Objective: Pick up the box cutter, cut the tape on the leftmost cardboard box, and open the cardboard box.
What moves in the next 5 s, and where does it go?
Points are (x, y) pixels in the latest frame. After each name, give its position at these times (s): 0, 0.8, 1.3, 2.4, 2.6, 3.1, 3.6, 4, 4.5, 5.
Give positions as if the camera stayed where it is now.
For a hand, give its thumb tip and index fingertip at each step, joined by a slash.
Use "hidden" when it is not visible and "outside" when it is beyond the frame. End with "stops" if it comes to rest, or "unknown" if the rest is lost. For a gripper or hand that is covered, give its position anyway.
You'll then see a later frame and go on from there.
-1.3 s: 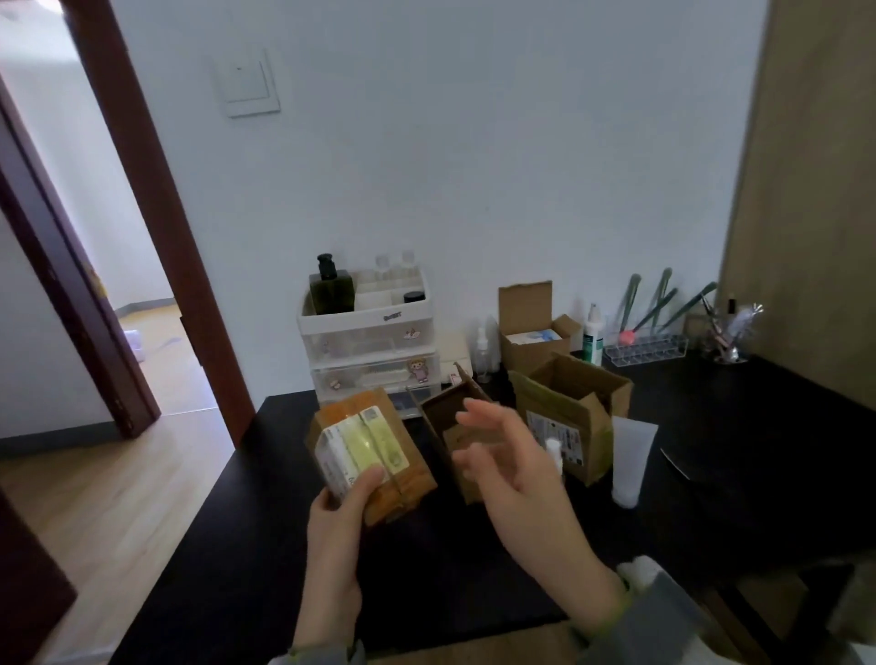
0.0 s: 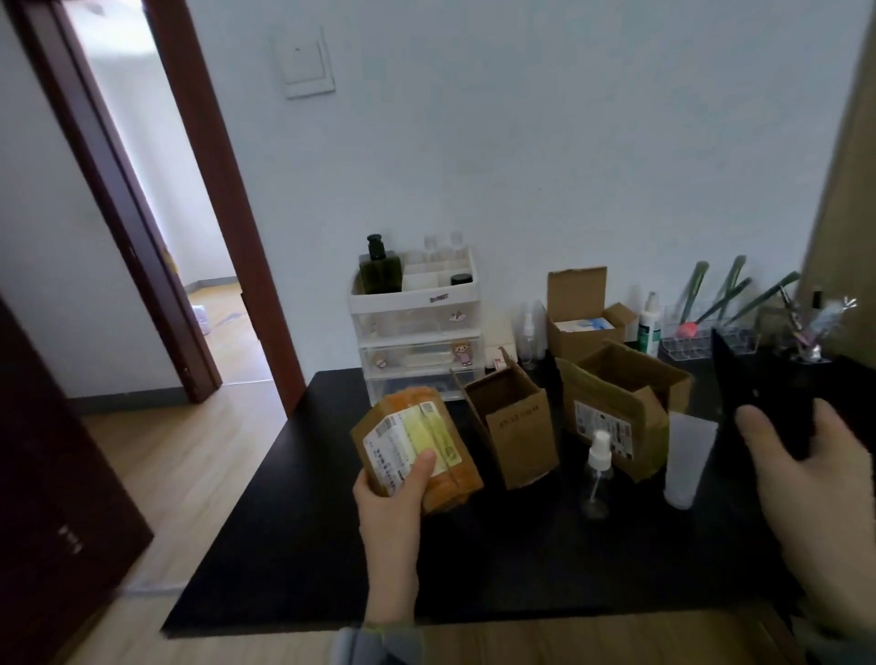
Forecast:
small cardboard box with orange tape and shipping label: (416, 450) (407, 453) (397, 448) (365, 449) (385, 454) (413, 462) (408, 468) (405, 472) (392, 478) (384, 418)
black box cutter: (746, 391) (464, 466) (455, 452) (530, 503) hidden hidden hidden hidden hidden hidden
left hand: (433, 455)/(378, 451) (420, 464)/(363, 440) (426, 466)/(350, 426) (380, 453)/(313, 452) (390, 460)/(338, 458) (416, 471)/(371, 459) (397, 474)/(376, 467) (367, 470)/(333, 412) (390, 492)/(351, 445) (412, 479)/(399, 437)
right hand: (748, 404)/(751, 401) (469, 468)/(467, 447) (462, 459)/(464, 436) (515, 500)/(516, 485) (511, 512)/(497, 493) (425, 491)/(448, 408) (456, 463)/(444, 410) (446, 470)/(410, 448) (423, 479)/(442, 517) (418, 470)/(411, 429)

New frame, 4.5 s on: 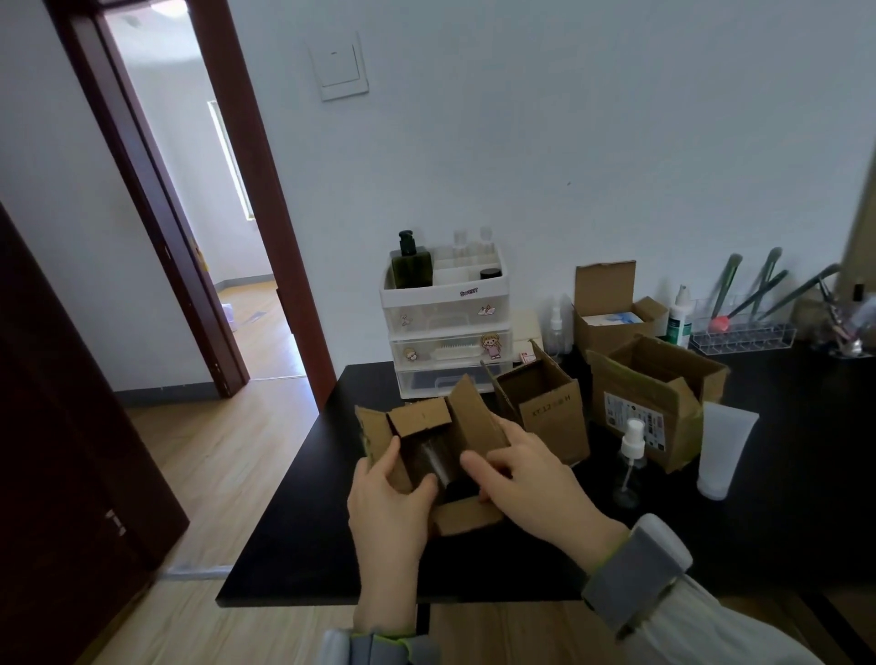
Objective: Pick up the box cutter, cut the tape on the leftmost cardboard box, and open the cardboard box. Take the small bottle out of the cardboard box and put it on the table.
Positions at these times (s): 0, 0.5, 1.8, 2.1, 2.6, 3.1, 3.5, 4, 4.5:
small cardboard box with orange tape and shipping label: (433, 459) (428, 401) (430, 402) (412, 406) (384, 424) (400, 419) (411, 412) (427, 375) (455, 369)
small clear bottle with white cap: (438, 459) hidden hidden (460, 425) (516, 399) (500, 451) (501, 487) stops
left hand: (430, 473)/(392, 429) (456, 458)/(443, 418) (457, 469)/(451, 434) (418, 451)/(400, 415) (371, 450)/(345, 419) (387, 445)/(367, 410) (393, 438)/(374, 401) (419, 435)/(408, 395) (429, 420)/(418, 379)
right hand: (463, 460)/(480, 497) (457, 452)/(450, 414) (430, 444)/(439, 424) (443, 446)/(445, 436) (502, 400)/(483, 376) (479, 465)/(483, 455) (490, 495)/(501, 434) (429, 424)/(414, 386) (441, 414)/(439, 381)

